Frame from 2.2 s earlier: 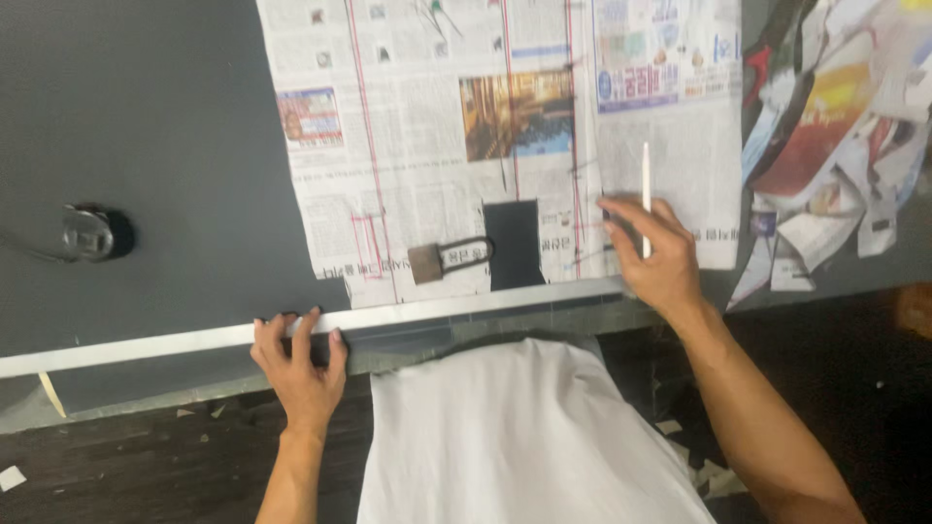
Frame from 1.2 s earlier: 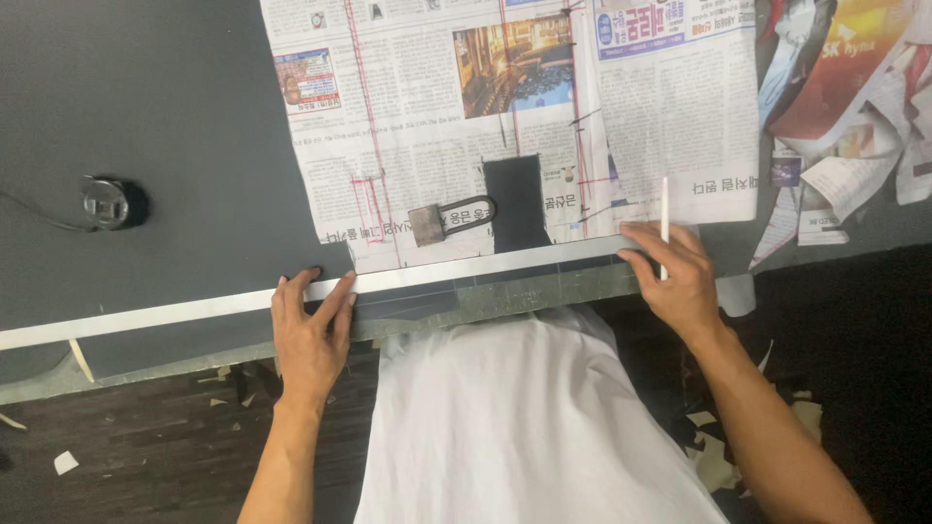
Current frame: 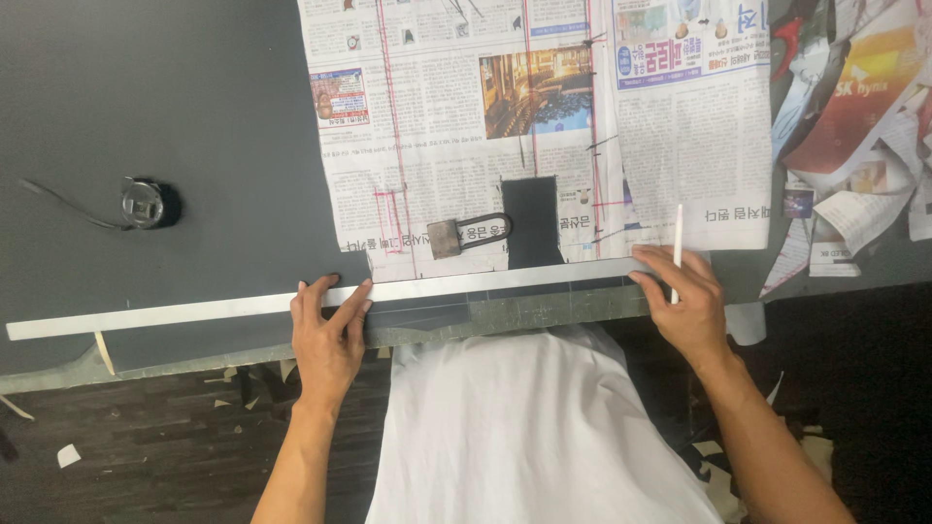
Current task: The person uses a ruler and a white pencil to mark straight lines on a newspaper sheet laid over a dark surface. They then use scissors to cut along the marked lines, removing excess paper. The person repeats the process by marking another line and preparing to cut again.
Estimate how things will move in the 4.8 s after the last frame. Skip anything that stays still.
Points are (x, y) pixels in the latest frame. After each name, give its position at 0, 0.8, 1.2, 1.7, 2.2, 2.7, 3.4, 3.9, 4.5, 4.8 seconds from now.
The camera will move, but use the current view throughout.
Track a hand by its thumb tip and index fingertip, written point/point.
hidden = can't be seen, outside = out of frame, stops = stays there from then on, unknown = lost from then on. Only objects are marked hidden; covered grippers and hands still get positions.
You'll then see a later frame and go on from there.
long metal ruler: (370, 293) (367, 293) (366, 294) (367, 294) (364, 295) (358, 298) (360, 295) (367, 290) (390, 283) (385, 292)
white pencil: (677, 253) (676, 255) (676, 254) (678, 253) (677, 253) (671, 251) (482, 311) (386, 304) (556, 310) (549, 317)
left hand: (364, 306)/(368, 285) (365, 305)/(368, 284) (363, 306)/(368, 285) (362, 306)/(368, 285) (362, 304)/(364, 284) (359, 305)/(361, 282) (372, 299)/(357, 284) (377, 291)/(350, 282) (381, 281)/(369, 270) (534, 283)/(561, 271)
right hand: (634, 277)/(637, 251) (633, 279)/(636, 253) (634, 277)/(636, 253) (635, 276)/(637, 252) (633, 274)/(635, 252) (627, 279)/(633, 244) (479, 322)/(461, 308) (376, 332)/(354, 319) (550, 320)/(537, 295) (536, 319)/(524, 298)

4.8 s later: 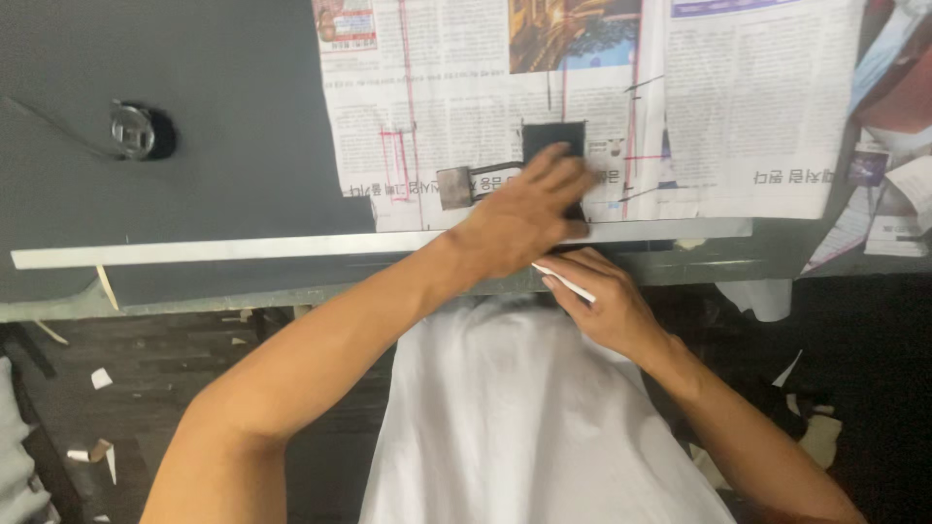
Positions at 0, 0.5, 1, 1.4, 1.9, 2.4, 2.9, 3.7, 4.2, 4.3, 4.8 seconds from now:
long metal ruler: (387, 243) (410, 243) (400, 242) (373, 244) stops
white pencil: (564, 281) (570, 282) (756, 274) (669, 220) (415, 178) (406, 169) (389, 159) (401, 187) (393, 210) (397, 195) (398, 155)
left hand: (549, 243)/(581, 231) (569, 221)/(644, 232) (556, 228)/(644, 232) (490, 246)/(509, 195) (382, 217)/(364, 129) stops
right hand: (548, 282)/(538, 259) (566, 280)/(560, 257) (748, 274)/(742, 250) (641, 222)/(652, 201) (396, 173)/(395, 154) (389, 162)/(386, 145) (374, 154)/(371, 137) (380, 183)/(377, 168) (376, 199)/(373, 181) (379, 192)/(376, 177) (381, 150)/(381, 136)

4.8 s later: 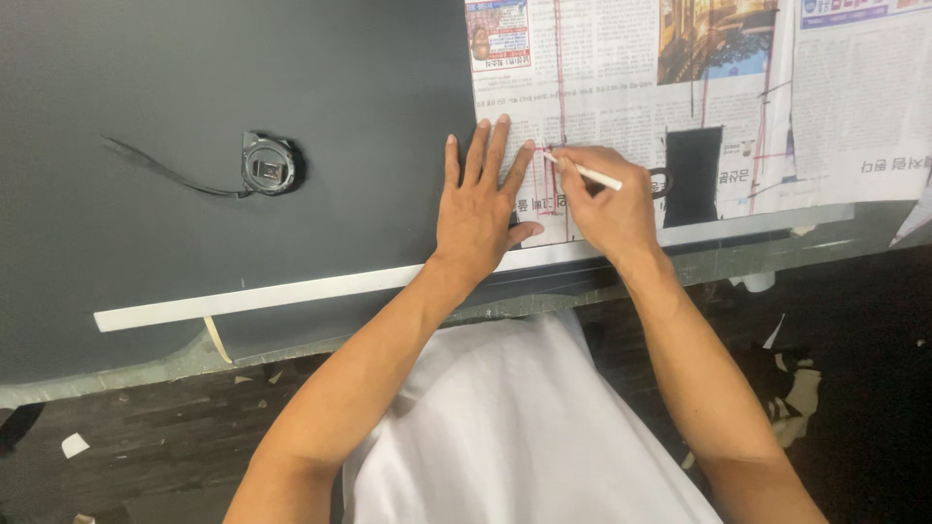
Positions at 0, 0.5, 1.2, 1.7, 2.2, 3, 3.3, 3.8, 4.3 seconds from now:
long metal ruler: (502, 261) (502, 261) (493, 262) (395, 173) (451, 44) (446, 79) stops
white pencil: (582, 170) (607, 194) (709, 223) (709, 337) (531, 349) (513, 334) stops
left hand: (536, 235)/(528, 143) (540, 234)/(531, 141) (470, 286)/(459, 252) (389, 207)/(381, 190) outside unknown
right hand: (564, 167)/(560, 153) (593, 189)/(589, 162) (662, 255)/(667, 232) (652, 336)/(670, 324) (488, 337)/(512, 314) (468, 327)/(485, 299) stops

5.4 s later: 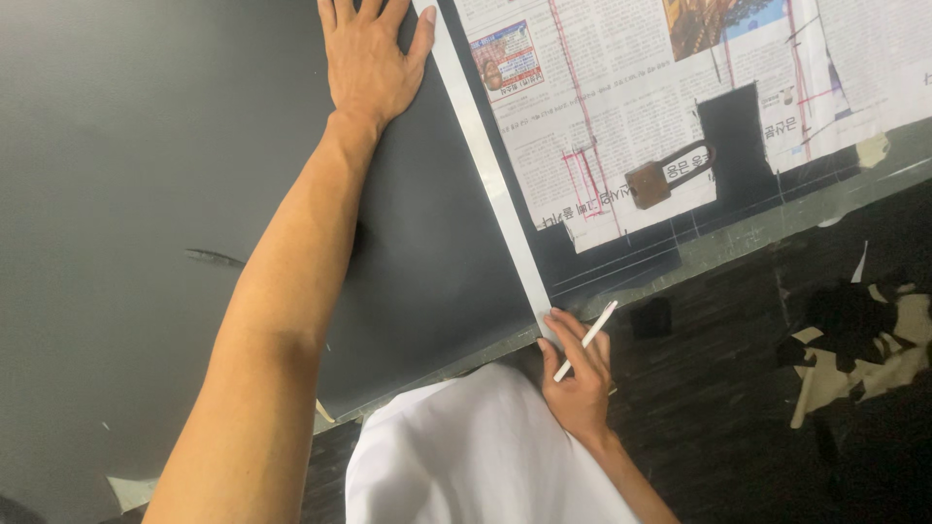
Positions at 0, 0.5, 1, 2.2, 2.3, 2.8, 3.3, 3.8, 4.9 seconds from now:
long metal ruler: (465, 109) (462, 107) (452, 98) (419, 52) (434, 64) (481, 110) (170, 189) (44, 258) hidden
white pencil: (585, 341) (584, 342) (592, 287) (561, 229) (600, 343) (600, 389) (519, 318) (567, 304) outside
newspaper pattern sheet: (706, 51) (706, 51) (706, 51) (706, 51) (706, 51) (706, 51) (706, 51) (706, 51) outside
left hand: (425, 15)/outside (425, 14)/outside (428, 14)/outside (427, 8)/outside (431, 11)/outside (428, 7)/outside (357, 225)/(292, 179) (133, 286)/(104, 253) (503, 258)/(473, 237)
right hand: (541, 344)/(548, 316) (540, 344)/(546, 318) (582, 284)/(571, 246) (546, 220)/(539, 205) (585, 331)/(571, 312) (590, 387)/(579, 381) (492, 357)/(496, 313) (527, 359)/(542, 293) outside

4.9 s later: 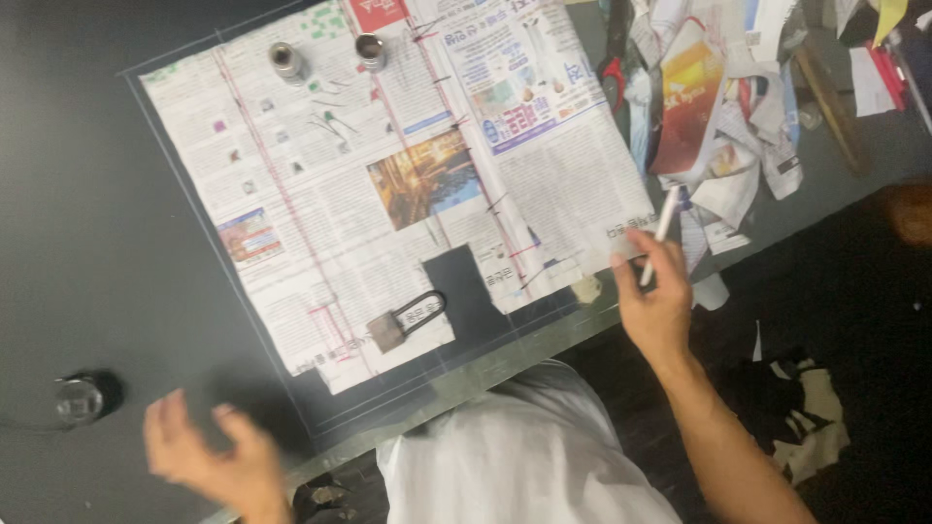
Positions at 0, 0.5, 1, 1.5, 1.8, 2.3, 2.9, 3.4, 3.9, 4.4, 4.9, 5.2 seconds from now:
white pencil: (660, 236) (683, 221) (581, 194) (587, 166) hidden hidden hidden hidden hidden hidden hidden hidden
red and black scissors: (615, 61) (615, 61) (615, 61) (629, 47) (624, 40) (633, 26) (662, 56) (634, 274) (690, 268) (668, 268) (661, 266) (646, 272)
newspaper pattern sheet: (408, 178) (426, 180) (413, 174) (416, 173) (419, 181) (466, 226) stops
left hand: (225, 411)/(181, 398) (582, 331)/(571, 265) (525, 274)/(504, 233) (541, 285)/(525, 238) (564, 304)/(548, 261) (466, 355)/(462, 332) (356, 437)/(336, 425) (361, 435)/(348, 431) (549, 326)/(558, 322) (570, 314)/(579, 315) stops
right hand: (614, 264)/(630, 234) (639, 236)/(652, 213) (574, 222)/(567, 200) (607, 100)/(607, 85) (603, 83)/(611, 57) (619, 79)/(629, 42) (688, 84)/(680, 70) (659, 327)/(634, 306) (741, 308)/(712, 282) (721, 299)/(678, 276) (715, 298)/(680, 276) (706, 300)/(671, 278)

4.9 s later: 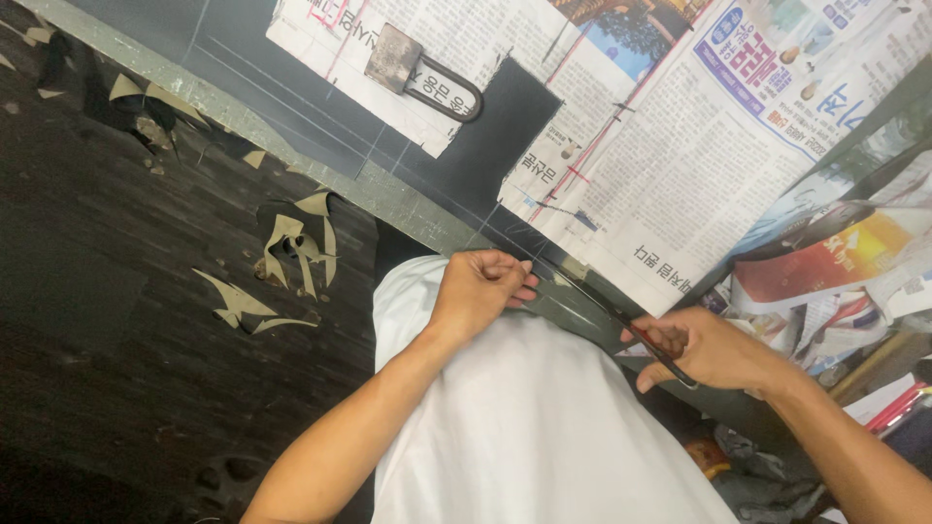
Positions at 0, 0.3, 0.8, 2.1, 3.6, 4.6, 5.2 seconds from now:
red and black scissors: (619, 320) (604, 310) (600, 308) (578, 292) (474, 246) (379, 198) (290, 148)
left hand: (527, 266)/(532, 272) (527, 268)/(531, 274) (528, 267)/(531, 275) (526, 269)/(528, 278) (514, 284)/(522, 282) (513, 291)/(513, 295) (512, 293)/(507, 298)
right hand: (633, 390)/(626, 344) (625, 383)/(620, 338) (620, 382)/(611, 337) (598, 364)/(599, 323) (511, 312)/(517, 280) (424, 254)/(437, 227) (369, 222)/(386, 196)

